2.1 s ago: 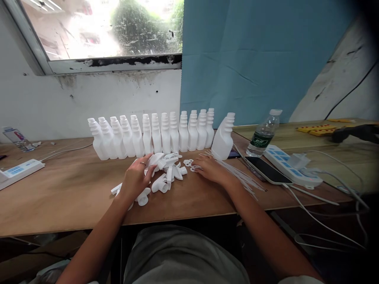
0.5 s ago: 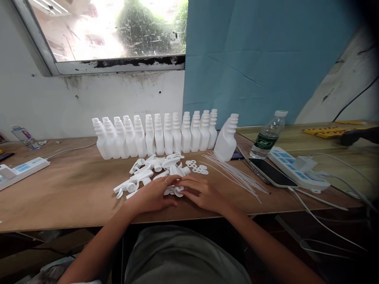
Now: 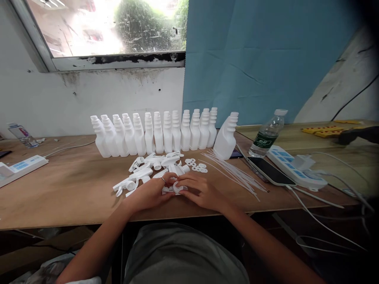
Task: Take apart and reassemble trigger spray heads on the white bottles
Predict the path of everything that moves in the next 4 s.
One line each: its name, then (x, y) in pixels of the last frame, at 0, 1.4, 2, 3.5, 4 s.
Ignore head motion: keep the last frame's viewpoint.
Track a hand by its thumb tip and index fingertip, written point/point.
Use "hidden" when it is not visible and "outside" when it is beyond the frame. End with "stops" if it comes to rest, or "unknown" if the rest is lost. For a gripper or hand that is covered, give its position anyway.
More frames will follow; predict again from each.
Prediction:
thin translucent dip tube: hidden hidden (225, 168) (185, 163) (178, 167)
right hand: (182, 192)/(177, 188) (213, 167)/(213, 167) (221, 154)/(221, 152) (180, 177)/(182, 180) (178, 179)/(183, 185)

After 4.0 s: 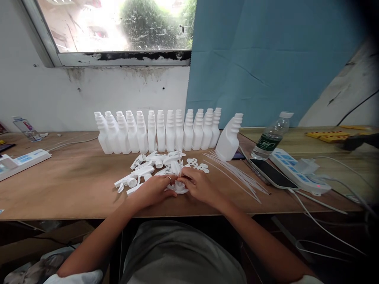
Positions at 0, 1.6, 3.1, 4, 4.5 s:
white plastic bottle: (104, 135) hidden (177, 160) (191, 181) (193, 178)
white trigger spray head: (178, 187) (196, 194) (255, 149) (193, 137) (189, 130)
thin translucent dip tube: (180, 166) (199, 161) (221, 140) hidden hidden
right hand: (180, 178)/(184, 184) (191, 185)/(200, 183) (221, 147)/(225, 139) (178, 145)/(191, 143) (187, 145)/(193, 136)

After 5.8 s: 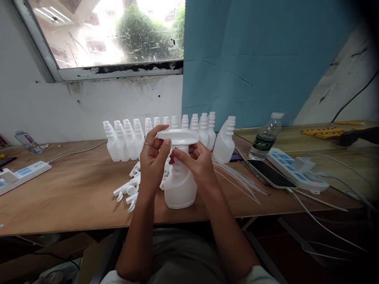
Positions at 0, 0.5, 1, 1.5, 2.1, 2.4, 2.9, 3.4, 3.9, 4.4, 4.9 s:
white plastic bottle: (180, 184) (186, 185) (189, 187) (78, 113) (94, 145) stops
white trigger spray head: (179, 138) (186, 140) (203, 138) (22, 47) (79, 121) stops
white trigger spray head: hidden (142, 178) (142, 178) (142, 178) (142, 178) (142, 178) (146, 178) (147, 179) (179, 196) stops
small white ring gasket: hidden hidden hidden hidden hidden hidden hidden (193, 180) (195, 179) (180, 196) hidden
left hand: (171, 141)/(168, 127) (179, 193)/(175, 178) (186, 197)/(180, 178) (90, 128)/(62, 117) (103, 151)/(89, 154) (93, 143)/(82, 145) (152, 183)/(152, 175) (151, 185)/(152, 176) (177, 190)/(179, 195) (175, 187)/(176, 192) (180, 203)/(177, 197)
right hand: (175, 152)/(178, 143) (178, 163)/(171, 153) (190, 156)/(186, 151) (197, 171)/(195, 156) (193, 184)/(187, 178) (193, 183)/(187, 182) (201, 179)/(197, 175) (195, 180)/(191, 181) (199, 180)/(193, 178) (186, 204)/(180, 200) (184, 202)/(178, 195)

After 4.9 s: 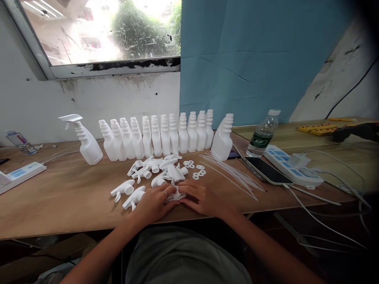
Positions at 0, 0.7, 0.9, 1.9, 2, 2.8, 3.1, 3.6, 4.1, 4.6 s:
thin translucent dip tube: hidden hidden hidden (185, 157) (183, 157) (179, 162) (175, 162) (180, 166) (173, 169) (178, 168)
thin translucent dip tube: hidden hidden hidden (185, 157) (183, 157) (179, 162) (175, 162) (180, 166) (173, 169) (178, 168)
left hand: (178, 201)/(175, 195) (176, 201)/(174, 190) (177, 201)/(176, 191) (179, 202)/(175, 195) (179, 202)/(175, 195) (178, 202)/(175, 193) (176, 202)/(171, 186) (178, 202)/(169, 191) stops
right hand: (182, 200)/(176, 194) (203, 172)/(199, 169) (217, 170)/(219, 170) (182, 165)/(179, 168) (181, 166)/(178, 168) (179, 169)/(177, 171) (177, 175)/(174, 180) (178, 185)/(182, 189) (177, 186)/(183, 190) (184, 184)/(179, 180)

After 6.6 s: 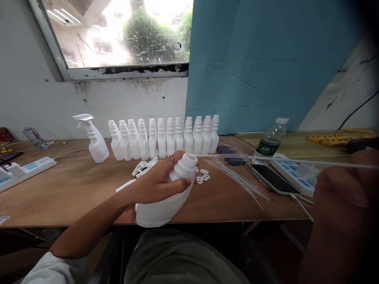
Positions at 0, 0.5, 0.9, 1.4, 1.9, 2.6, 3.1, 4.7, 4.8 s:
white plastic bottle: (166, 196) (179, 188) (185, 187) (185, 186) (184, 187) (183, 188) (184, 188) (193, 207) (194, 197)
white trigger spray head: hidden (316, 31) (186, 143) (187, 139) (186, 140) (186, 142) (187, 142) (188, 148) (192, 145)
left hand: (189, 180)/(194, 171) (199, 173)/(203, 160) (193, 169)/(191, 153) (187, 137)/(185, 132) (184, 135)/(185, 134) (185, 137)/(184, 136) (186, 137)/(185, 137) (192, 231)/(190, 178) (197, 226)/(185, 175)

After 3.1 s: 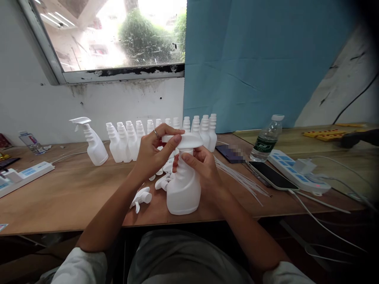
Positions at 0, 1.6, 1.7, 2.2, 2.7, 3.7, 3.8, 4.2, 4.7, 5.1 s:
white plastic bottle: (184, 188) (192, 207) (192, 197) (232, 134) (223, 143) stops
white trigger spray head: (185, 142) (184, 148) (189, 145) (277, 108) (235, 115) stops
white trigger spray head: (162, 182) (162, 182) (162, 182) (162, 182) (162, 182) (165, 184) (165, 183) (170, 190) (169, 181) (188, 198)
white trigger spray head: hidden hidden hidden hidden hidden (179, 175) (179, 175) (189, 191) (188, 187) (175, 179)
left hand: (183, 137)/(183, 137) (193, 230)/(189, 178) (198, 225)/(185, 175) (192, 200)/(188, 178) (190, 201)/(191, 189) (169, 190)/(171, 179) (168, 189)/(170, 183) (176, 189)/(176, 184) (171, 180)/(170, 176) (188, 200)/(187, 192)
right hand: (185, 155)/(182, 148) (191, 169)/(191, 149) (195, 177)/(202, 157) (226, 148)/(237, 137) (223, 148)/(227, 140) (209, 177)/(204, 175) (209, 176)/(205, 177) (207, 177)/(203, 177) (197, 187)/(195, 188) (202, 184)/(197, 184)

